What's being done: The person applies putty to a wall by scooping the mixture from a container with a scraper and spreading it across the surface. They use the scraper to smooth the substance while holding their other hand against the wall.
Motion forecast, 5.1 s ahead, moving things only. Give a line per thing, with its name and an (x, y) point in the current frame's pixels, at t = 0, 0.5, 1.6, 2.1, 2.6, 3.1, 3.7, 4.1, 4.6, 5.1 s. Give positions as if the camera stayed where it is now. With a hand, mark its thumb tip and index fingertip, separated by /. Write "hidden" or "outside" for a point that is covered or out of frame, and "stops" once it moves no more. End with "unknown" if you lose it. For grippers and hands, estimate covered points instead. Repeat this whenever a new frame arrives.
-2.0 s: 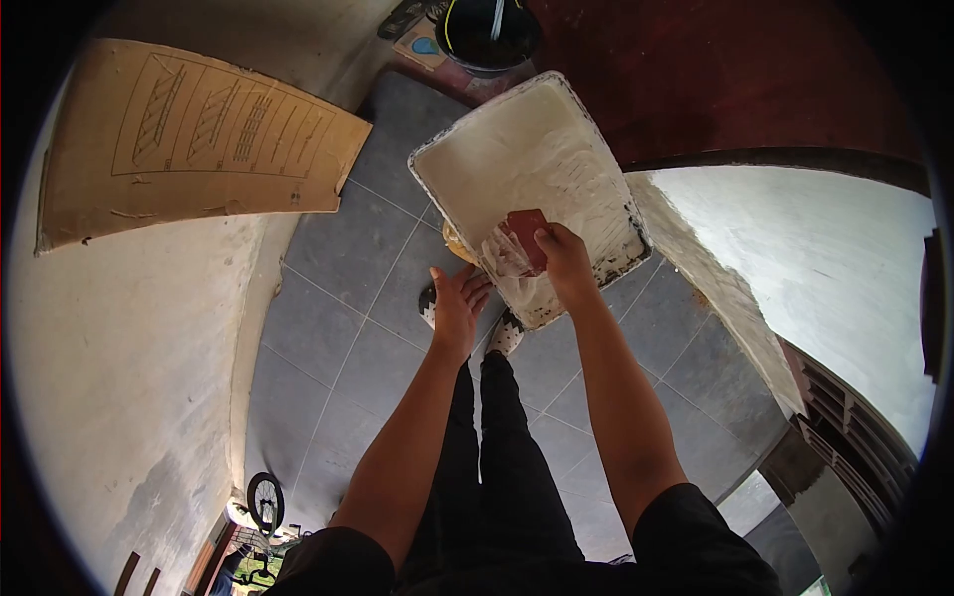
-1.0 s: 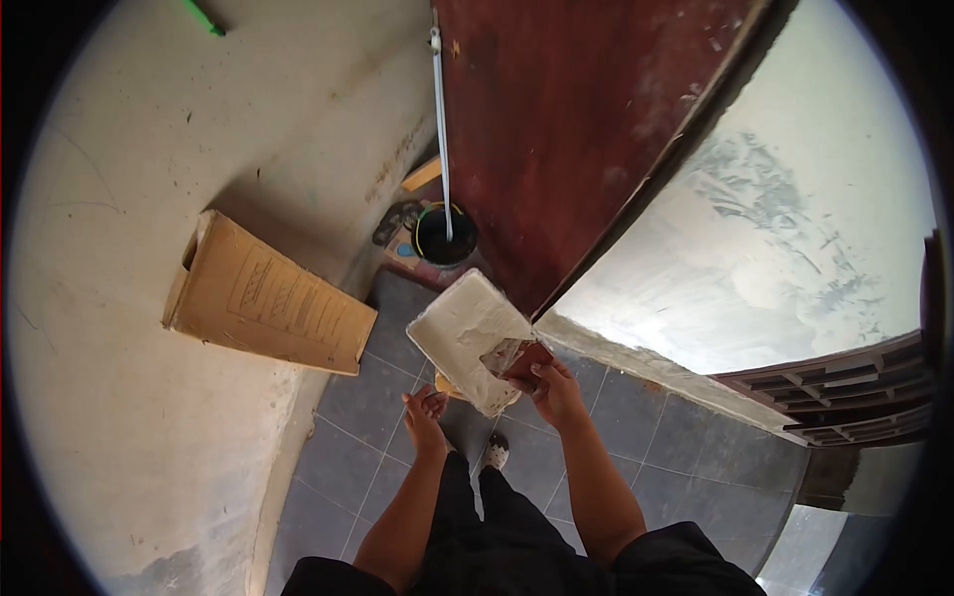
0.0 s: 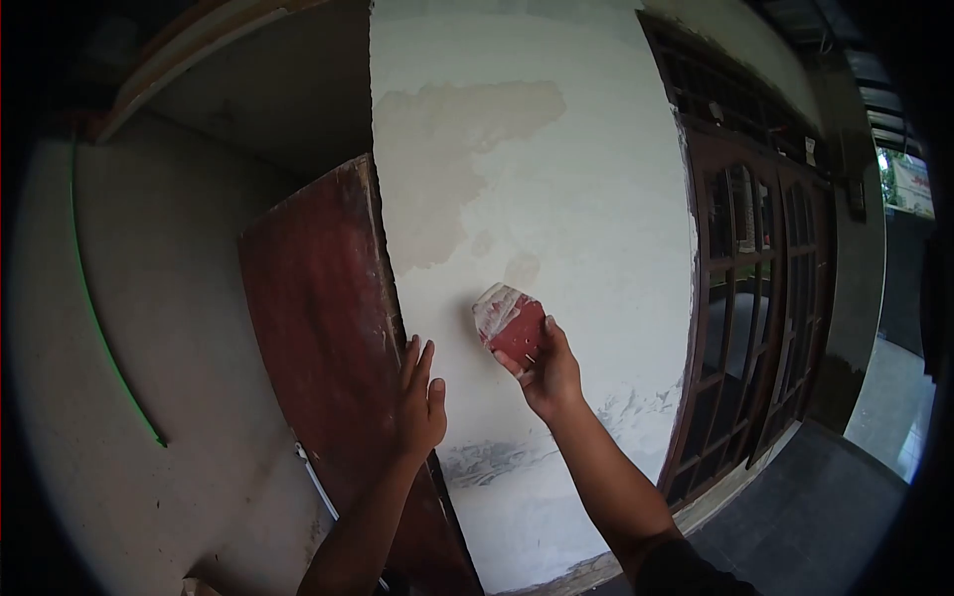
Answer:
red plastic putty scraper: (510, 323) (504, 170) (504, 167) (505, 166) (496, 165) (491, 169) (509, 169) (511, 172) (522, 184) (517, 173)
left hand: (433, 376)/(425, 342) (520, 299)/(509, 245) (519, 296)/(509, 246) unknown
right hand: (549, 318)/(523, 315) (513, 197)/(512, 167) (507, 200)/(504, 176) (505, 200)/(503, 177) (498, 196)/(495, 175) (496, 200)/(492, 179) (510, 200)/(509, 178) (512, 203)/(511, 181) (523, 217)/(521, 197) (516, 208)/(515, 186)

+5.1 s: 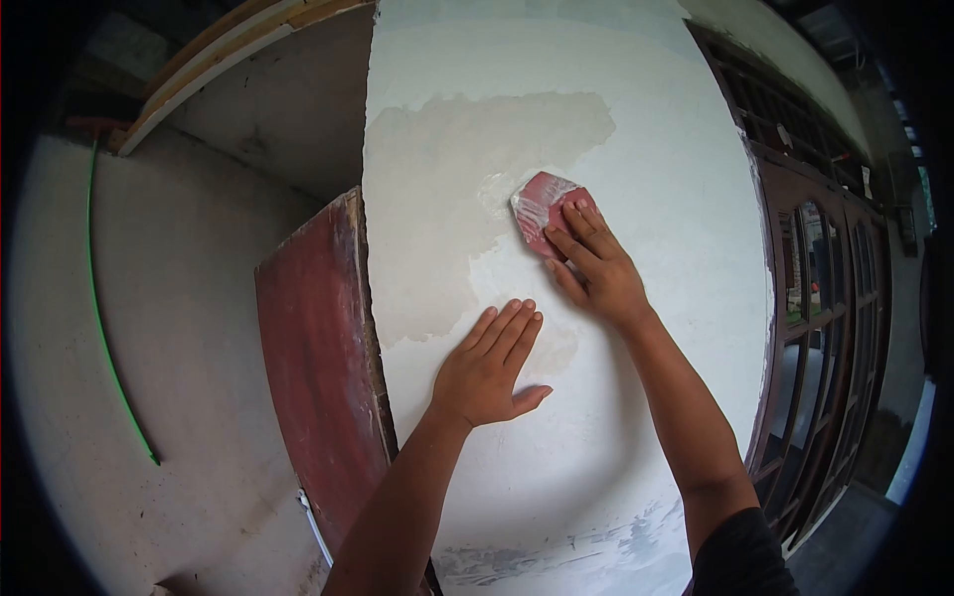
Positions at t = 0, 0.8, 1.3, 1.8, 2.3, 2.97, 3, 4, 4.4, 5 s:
red plastic putty scraper: (552, 213) (543, 213) (539, 201) (536, 207) (536, 209) (547, 220) (548, 216) (538, 225) (517, 197) (543, 206)
right hand: (549, 263)/(547, 231) (542, 258)/(541, 226) (538, 249)/(535, 218) (537, 253)/(533, 219) (539, 255)/(535, 223) (547, 265)/(544, 233) (548, 264)/(546, 233) (544, 272)/(541, 241) (524, 242)/(519, 209) (548, 255)/(544, 222)

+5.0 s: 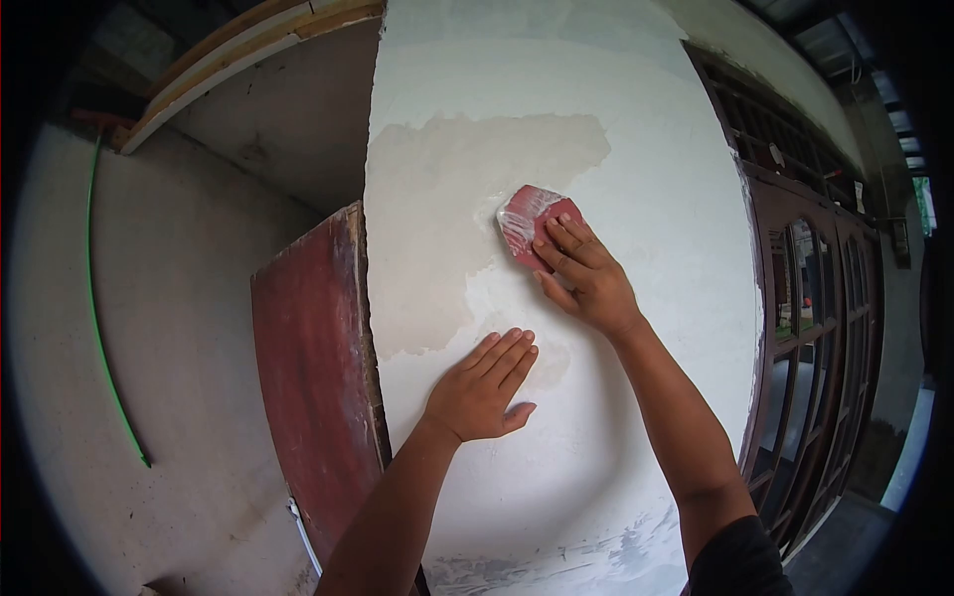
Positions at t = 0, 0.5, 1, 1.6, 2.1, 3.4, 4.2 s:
red plastic putty scraper: (538, 226) (537, 244) (511, 216) (542, 247) (521, 233) (544, 222) (556, 217)
right hand: (541, 273)/(538, 241) (540, 289)/(537, 259) (516, 260)/(511, 230) (548, 291)/(545, 262) (529, 278)/(524, 246) (567, 200)/(571, 213) (581, 201)/(579, 213)

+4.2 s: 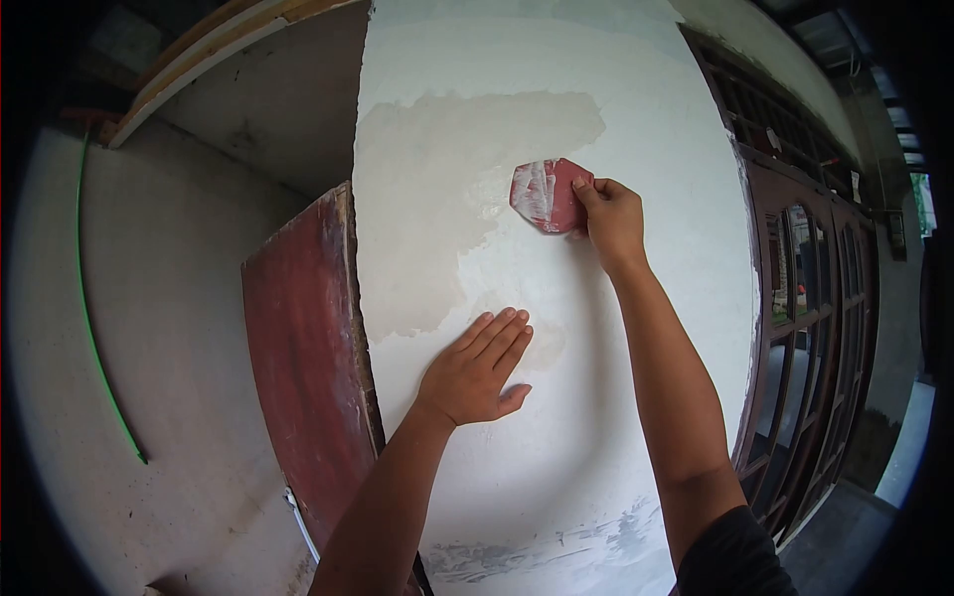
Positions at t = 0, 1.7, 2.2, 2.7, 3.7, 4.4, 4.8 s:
red plastic putty scraper: (550, 195) (535, 192) (524, 193) (501, 194) (557, 192) (532, 194) (552, 199)
right hand: (576, 179)/(574, 191) (565, 170)/(562, 181) (551, 172)/(554, 183) (532, 169)/(534, 182) (584, 176)/(577, 188) (564, 175)/(559, 188) (576, 180)/(571, 192)

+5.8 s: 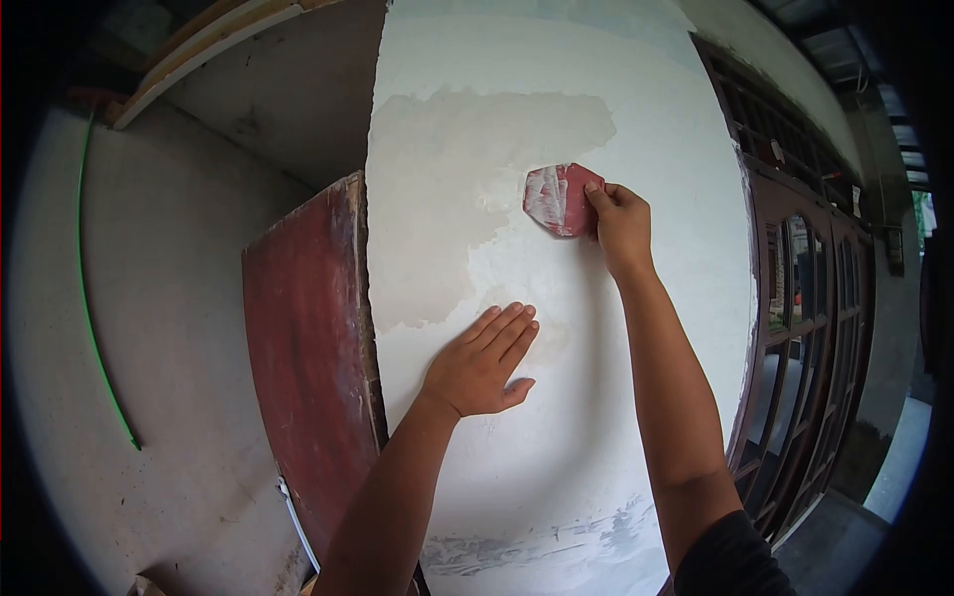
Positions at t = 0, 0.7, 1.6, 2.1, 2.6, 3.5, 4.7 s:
red plastic putty scraper: (563, 200) (551, 195) (526, 199) (565, 223) outside outside outside
right hand: (589, 182)/(585, 195) (582, 177)/(576, 192) (554, 180)/(549, 193) (594, 208)/(585, 216) outside/(515, 590) outside outside

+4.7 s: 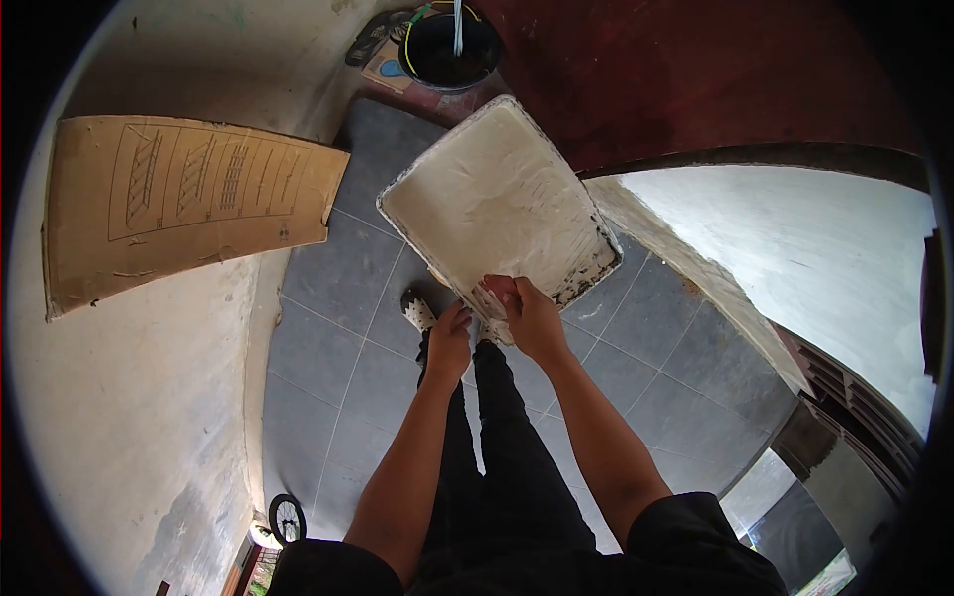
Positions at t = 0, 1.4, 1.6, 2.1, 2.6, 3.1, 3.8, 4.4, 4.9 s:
red plastic putty scraper: (493, 299) (573, 332) (618, 342) hidden hidden hidden hidden hidden hidden
left hand: (464, 328)/(460, 300) (457, 366)/(447, 342) (483, 340)/(467, 301) unknown
right hand: (507, 295)/(513, 290) (593, 346)/(579, 300) (664, 343)/(632, 306) unknown

